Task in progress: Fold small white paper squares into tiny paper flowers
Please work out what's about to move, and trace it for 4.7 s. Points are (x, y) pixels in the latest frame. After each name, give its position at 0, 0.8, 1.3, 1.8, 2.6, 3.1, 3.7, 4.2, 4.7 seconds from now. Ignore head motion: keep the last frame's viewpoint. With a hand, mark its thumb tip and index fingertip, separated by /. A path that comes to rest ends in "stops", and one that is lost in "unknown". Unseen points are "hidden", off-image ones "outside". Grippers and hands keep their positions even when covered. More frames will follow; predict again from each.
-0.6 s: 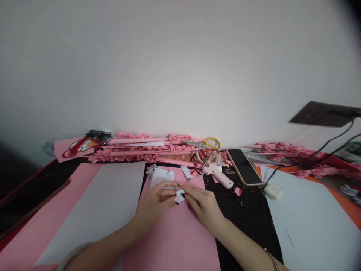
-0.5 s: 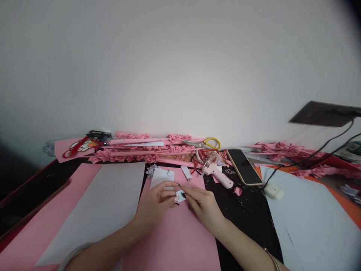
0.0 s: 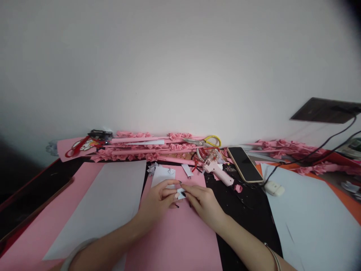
small folded white paper: (180, 193) (182, 193) (180, 197) (178, 195) (178, 194) (179, 198) (181, 203) (182, 203) (181, 194)
left hand: (180, 194)/(180, 183) (179, 193)/(180, 184) (182, 195)/(186, 195) (181, 192)/(184, 193) (181, 193)/(184, 191) (182, 199)/(183, 198) (182, 205)/(180, 203) (184, 204)/(182, 202) (178, 191)/(181, 190)
right hand: (187, 193)/(179, 187) (191, 193)/(181, 188) (188, 194)/(180, 194) (190, 202)/(177, 191) (191, 198)/(178, 189) (185, 196)/(187, 202) (184, 199)/(191, 210) (185, 198)/(193, 211) (189, 194)/(194, 206)

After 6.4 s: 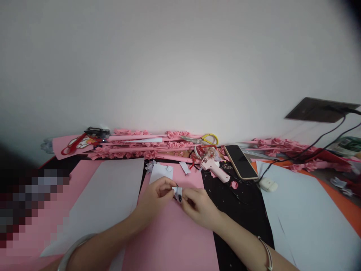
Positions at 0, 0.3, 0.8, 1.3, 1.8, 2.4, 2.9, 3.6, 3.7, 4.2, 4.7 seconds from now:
left hand: (175, 193)/(175, 189) (175, 190)/(174, 192) (174, 180)/(172, 187) (178, 186)/(179, 197) (181, 191)/(174, 208) (180, 193)/(173, 209) (179, 190)/(171, 206) (180, 193)/(172, 209) (180, 193)/(172, 209) (181, 193)/(175, 209) (182, 195)/(179, 208)
right hand: (185, 201)/(189, 207) (184, 199)/(190, 206) (185, 189)/(187, 200) (184, 192)/(186, 204) stops

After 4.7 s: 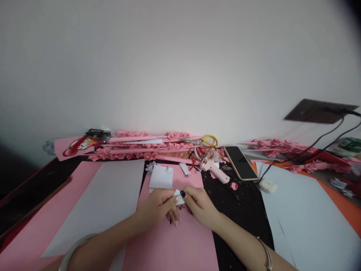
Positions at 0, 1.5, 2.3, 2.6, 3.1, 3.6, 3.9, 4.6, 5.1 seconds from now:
left hand: (181, 196)/(179, 209) (180, 197)/(173, 209) (177, 210)/(176, 212) (177, 191)/(172, 195) (176, 189)/(179, 200) (177, 192)/(173, 207) (176, 192)/(171, 207) (180, 192)/(184, 195) (179, 192)/(184, 197)
right hand: (183, 194)/(186, 207) (185, 193)/(190, 203) (180, 201)/(179, 208) (184, 192)/(189, 205) (185, 192)/(182, 189) (184, 196)/(181, 193) (187, 197)/(180, 190) (189, 191)/(179, 187) (188, 191)/(181, 192)

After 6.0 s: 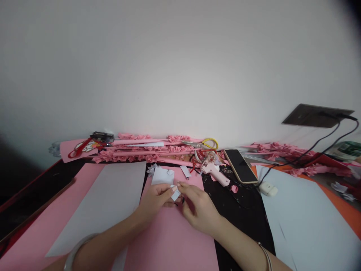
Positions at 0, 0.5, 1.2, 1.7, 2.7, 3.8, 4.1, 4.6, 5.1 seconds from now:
small folded white paper: (175, 193) (178, 195) (183, 195) (181, 192) (180, 194) (178, 196) (180, 190) (177, 195) (179, 196)
left hand: (179, 187)/(183, 192) (182, 192)/(183, 197) (183, 195)/(182, 196) (175, 190)/(181, 185) (173, 197)/(179, 190) (174, 194)/(174, 196) (175, 194)/(175, 192) (176, 186)/(176, 206) (178, 190)/(180, 207)
right hand: (187, 205)/(176, 188) (186, 191)/(182, 191) (188, 188)/(193, 202) (184, 196)/(188, 206) (185, 200)/(189, 207) (184, 202)/(189, 210) (185, 195)/(187, 204) (183, 196)/(184, 207) (183, 195)/(184, 207)

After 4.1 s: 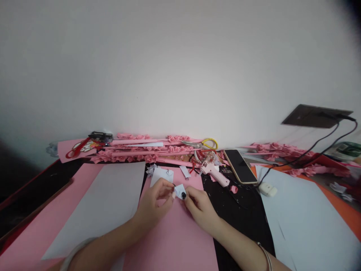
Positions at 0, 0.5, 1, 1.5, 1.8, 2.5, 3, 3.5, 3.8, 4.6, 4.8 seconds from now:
left hand: (175, 195)/(174, 192) (175, 187)/(175, 207) (178, 191)/(179, 209) (179, 193)/(179, 210) (179, 194)/(179, 210) (179, 195)/(180, 210) (178, 195)/(180, 210) (181, 199)/(180, 209) (182, 198)/(181, 210) (180, 195)/(181, 210) (180, 194)/(180, 208)

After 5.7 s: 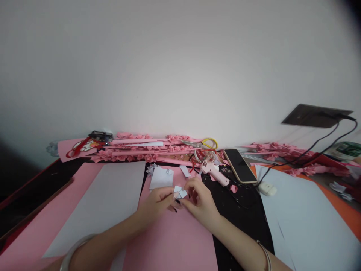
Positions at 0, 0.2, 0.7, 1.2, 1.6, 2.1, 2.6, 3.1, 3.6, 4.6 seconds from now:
left hand: (180, 194)/(183, 200) (180, 193)/(184, 199) (180, 194)/(185, 198) (180, 193)/(184, 198) (180, 192)/(183, 199) (180, 192)/(183, 198) (180, 195)/(185, 199) (182, 197)/(188, 201) (184, 200)/(183, 208) (182, 197)/(184, 206)
right hand: (181, 198)/(185, 193) (182, 196)/(183, 193) (184, 197)/(181, 194) (182, 199)/(181, 191) (184, 194)/(184, 194) (183, 194)/(185, 192) (185, 190)/(188, 195) (186, 190)/(189, 195) (183, 194)/(188, 200) (182, 193)/(187, 203)

